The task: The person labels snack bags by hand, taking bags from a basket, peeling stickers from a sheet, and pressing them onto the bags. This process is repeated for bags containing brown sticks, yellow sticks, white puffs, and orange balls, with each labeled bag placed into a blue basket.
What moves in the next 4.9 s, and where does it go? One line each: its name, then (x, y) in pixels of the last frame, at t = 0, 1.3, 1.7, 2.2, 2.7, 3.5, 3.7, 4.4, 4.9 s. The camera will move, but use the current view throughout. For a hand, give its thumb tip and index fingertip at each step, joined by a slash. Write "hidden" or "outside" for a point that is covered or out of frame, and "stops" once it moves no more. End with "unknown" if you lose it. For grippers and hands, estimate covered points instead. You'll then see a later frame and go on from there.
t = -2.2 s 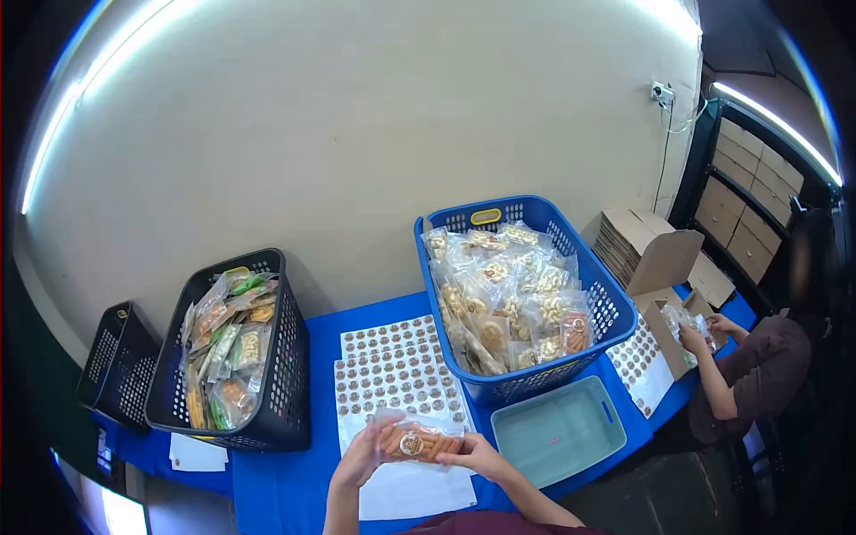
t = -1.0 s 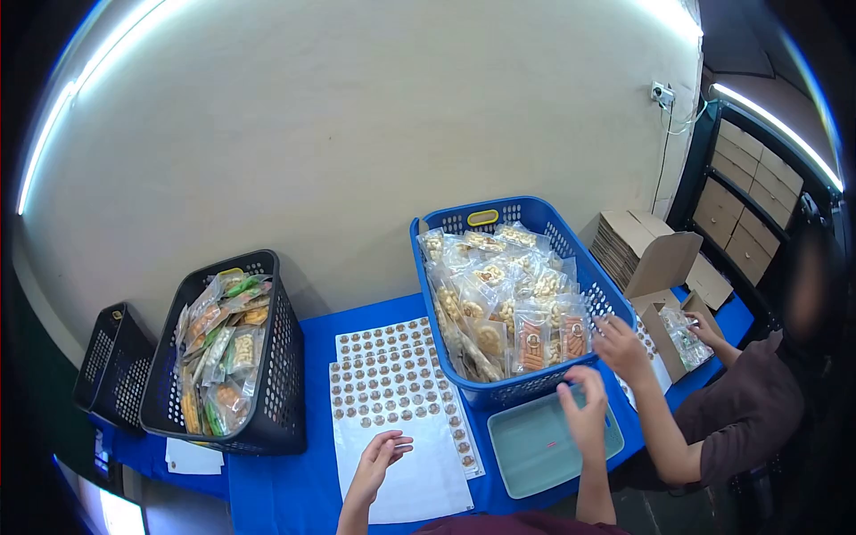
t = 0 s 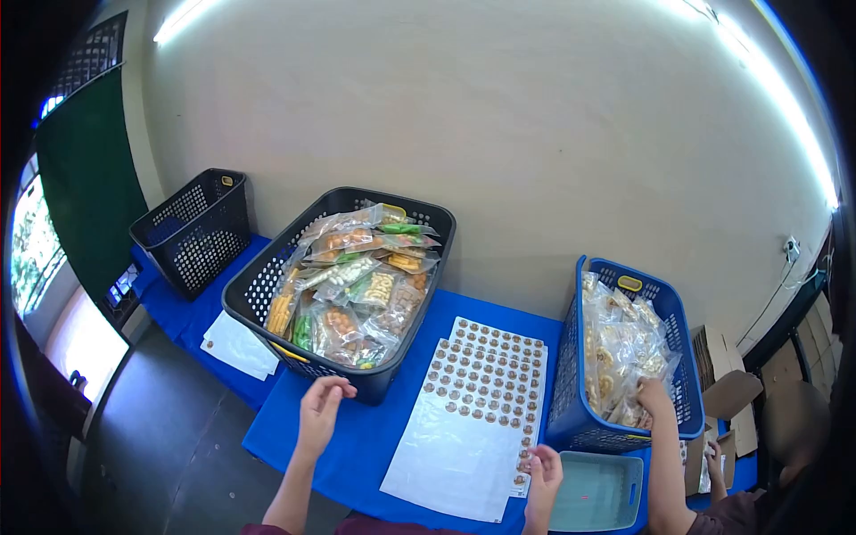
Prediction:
clear bag of brown square snacks: hidden (319, 235) (318, 221) (417, 428) (459, 467) (305, 413) (252, 390) (230, 391) (241, 400)
left hand: (339, 388)/(346, 383) (322, 253)/(317, 228) (299, 211)/(302, 203) (389, 439)/(405, 434) (379, 483)/(405, 447) (296, 412)/(311, 405) (234, 382)/(254, 380) (220, 392)/(233, 382) (231, 398)/(241, 388)
right hand: (534, 459)/(540, 447) (439, 474)/(463, 461) (411, 476)/(428, 464) (469, 482)/(427, 453) (452, 484)/(462, 459) (362, 434)/(367, 423) (408, 416)/(423, 414) (443, 414)/(455, 407) (441, 419)/(453, 410)

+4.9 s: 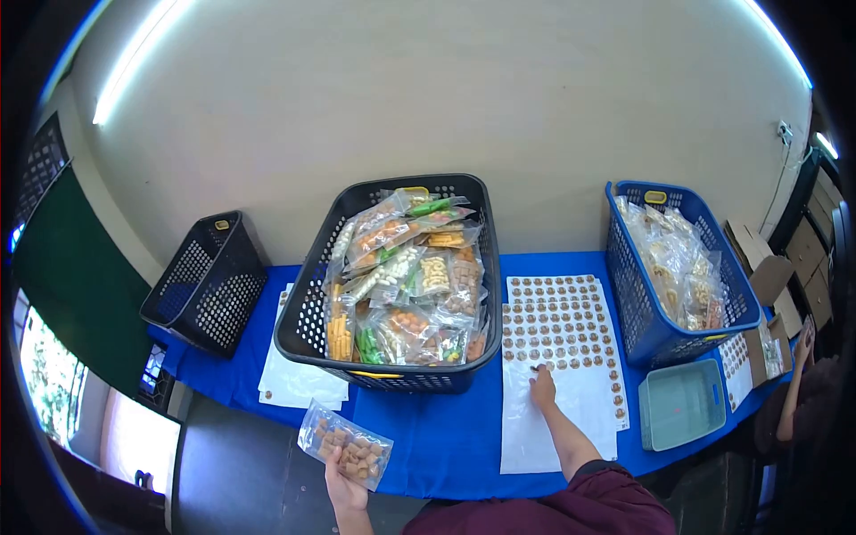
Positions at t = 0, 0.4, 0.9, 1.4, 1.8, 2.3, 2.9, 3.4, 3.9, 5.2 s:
clear bag of brown square snacks: (346, 447) (385, 447) (468, 461) (560, 438) (661, 401) (691, 384) (686, 378) (683, 381) (691, 379) (689, 368)
round brown logo sticker: (538, 366) (536, 369) (535, 373) (611, 381) (698, 397) (700, 389) (688, 384) (684, 385) (690, 386) (688, 376)
left hand: (336, 449)/(340, 433) (378, 452)/(378, 436) (473, 469)/(460, 453) (564, 443)/(552, 427) (660, 405)/(656, 399) (690, 387)/(684, 380) (685, 390)/(677, 378) (684, 391)/(676, 378) (691, 393)/(685, 378) (683, 375)/(677, 374)
right hand: (531, 381)/(538, 369) (532, 378)/(538, 372) (536, 379)/(537, 378) (618, 379)/(617, 379) (705, 393)/(703, 392) (707, 389)/(705, 383) (697, 382)/(701, 366) (690, 385)/(697, 368) (693, 378)/(695, 372) (697, 370)/(691, 364)

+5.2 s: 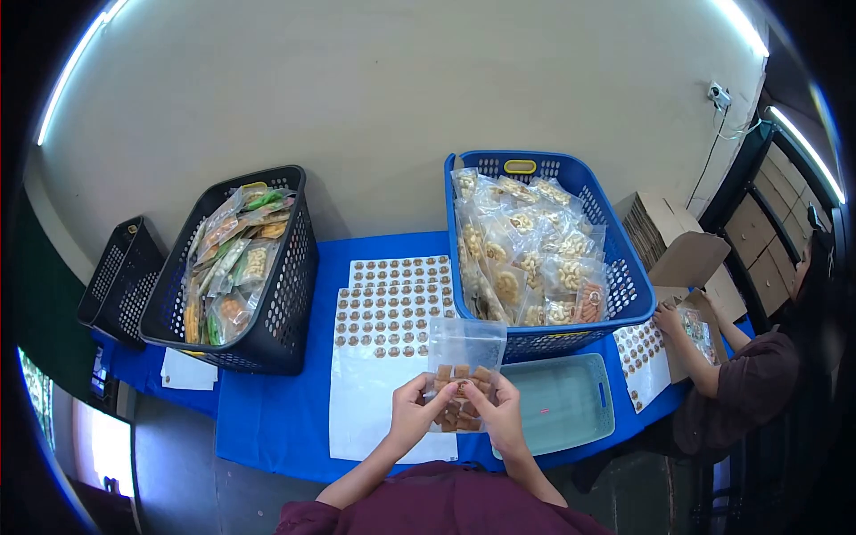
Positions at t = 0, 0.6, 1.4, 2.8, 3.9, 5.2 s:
clear bag of brown square snacks: (464, 380) (463, 376) (459, 375) (410, 373) (419, 389) (447, 349)
round brown logo sticker: (460, 391) (467, 379) (466, 385) hidden hidden (453, 362)
left hand: (452, 388)/(451, 383) (467, 394)/(463, 378) (460, 384)/(460, 380) (388, 351)/(390, 363) (414, 379)/(418, 383) (357, 323)/(414, 311)
right hand: (470, 385)/(468, 374) (475, 379)/(475, 380) (469, 387)/(474, 379) (423, 400)/(436, 404) (426, 393)/(438, 395) (490, 390)/(476, 382)

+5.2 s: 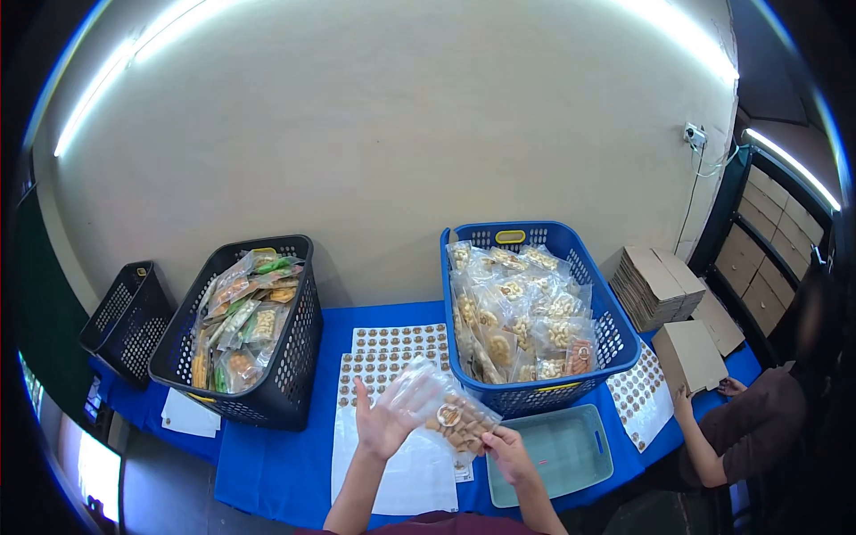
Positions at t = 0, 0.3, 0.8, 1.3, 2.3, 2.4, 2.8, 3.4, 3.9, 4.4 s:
clear bag of brown square snacks: (445, 408) (435, 427) (592, 323) (573, 350) stops
round brown logo sticker: (449, 415) (437, 431) (590, 320) hidden hidden hidden hidden hidden hidden hidden
clear bag of yellow sticks: (199, 369) (199, 369) (199, 369) (199, 369) (199, 369) (199, 369) (199, 369) (199, 369) (200, 371) (185, 339)
left hand: (364, 378)/(414, 369) (406, 411)/(418, 401) (355, 430)/(365, 423) (369, 466)/(377, 460) (280, 468)/(285, 463) (242, 460)/(247, 455) (179, 409)/(183, 407) (206, 332)/(206, 324) (205, 365)/(206, 332) (186, 331)/(182, 327)
right hand: (483, 438)/(471, 431) (472, 444)/(462, 440) (601, 350)/(588, 347) (571, 438)/(559, 436) (467, 446)/(463, 445) (412, 442)/(409, 441) (306, 466)/(304, 465) (385, 524)/(384, 521) (343, 509)/(346, 505) (349, 522)/(353, 517)

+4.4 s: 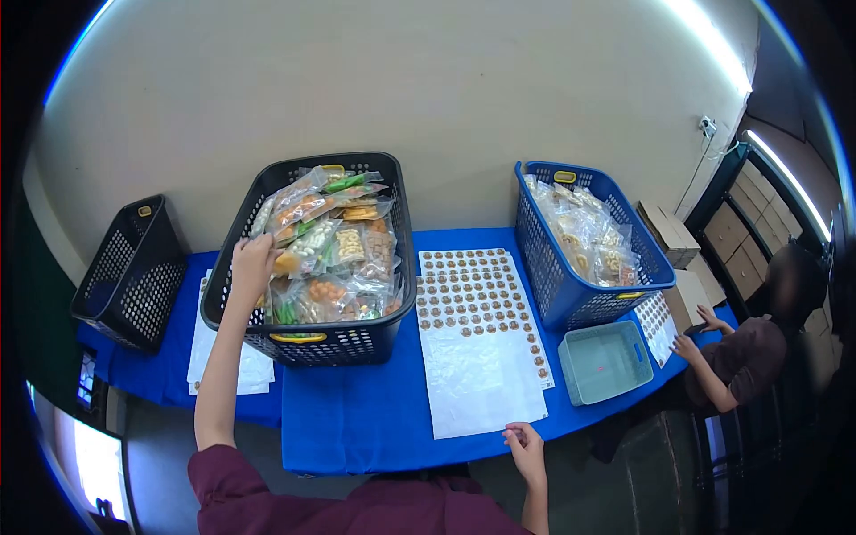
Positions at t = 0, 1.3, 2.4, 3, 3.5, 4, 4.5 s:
clear bag of yellow sticks: (281, 263) (323, 381) (313, 383) (324, 392) (323, 380) (336, 387) (336, 391)
left hand: (279, 254)/(272, 249) (337, 396)/(322, 376) (328, 393)/(311, 376) (343, 405)/(322, 384) (342, 395)/(320, 373) (355, 401)/(337, 383) (352, 406)/(335, 387)
right hand: (509, 433)/(509, 428) (452, 366)/(450, 365) (464, 345)/(469, 329) stops

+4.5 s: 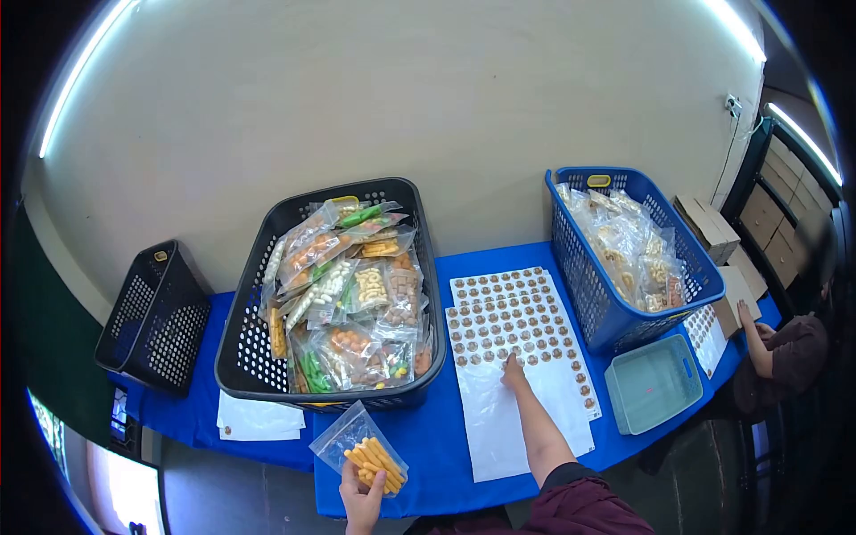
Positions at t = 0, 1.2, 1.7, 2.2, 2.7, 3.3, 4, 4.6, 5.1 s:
clear bag of yellow sticks: (364, 455) (340, 475) (471, 443) (613, 405) (634, 393) (626, 378) (635, 379) (624, 375) (624, 376)
round brown logo sticker: (515, 357) (502, 374) (567, 400) (651, 407) (661, 392) (654, 377) (664, 376) (650, 376) (649, 375)
left hand: (380, 473)/(361, 453) (362, 491)/(341, 475) (482, 463)/(471, 439) (601, 408)/(602, 399) (627, 397)/(620, 389) (633, 389)/(623, 380) (633, 386)/(625, 374) (621, 379)/(615, 375) (617, 382)/(611, 378)
right hand: (503, 376)/(509, 360) (506, 374)/(507, 373) (566, 396)/(563, 394) (632, 407)/(631, 399) (648, 393)/(653, 372) (662, 360)/(666, 342) (644, 375)/(641, 370) (636, 370)/(627, 367) (639, 374)/(627, 367)

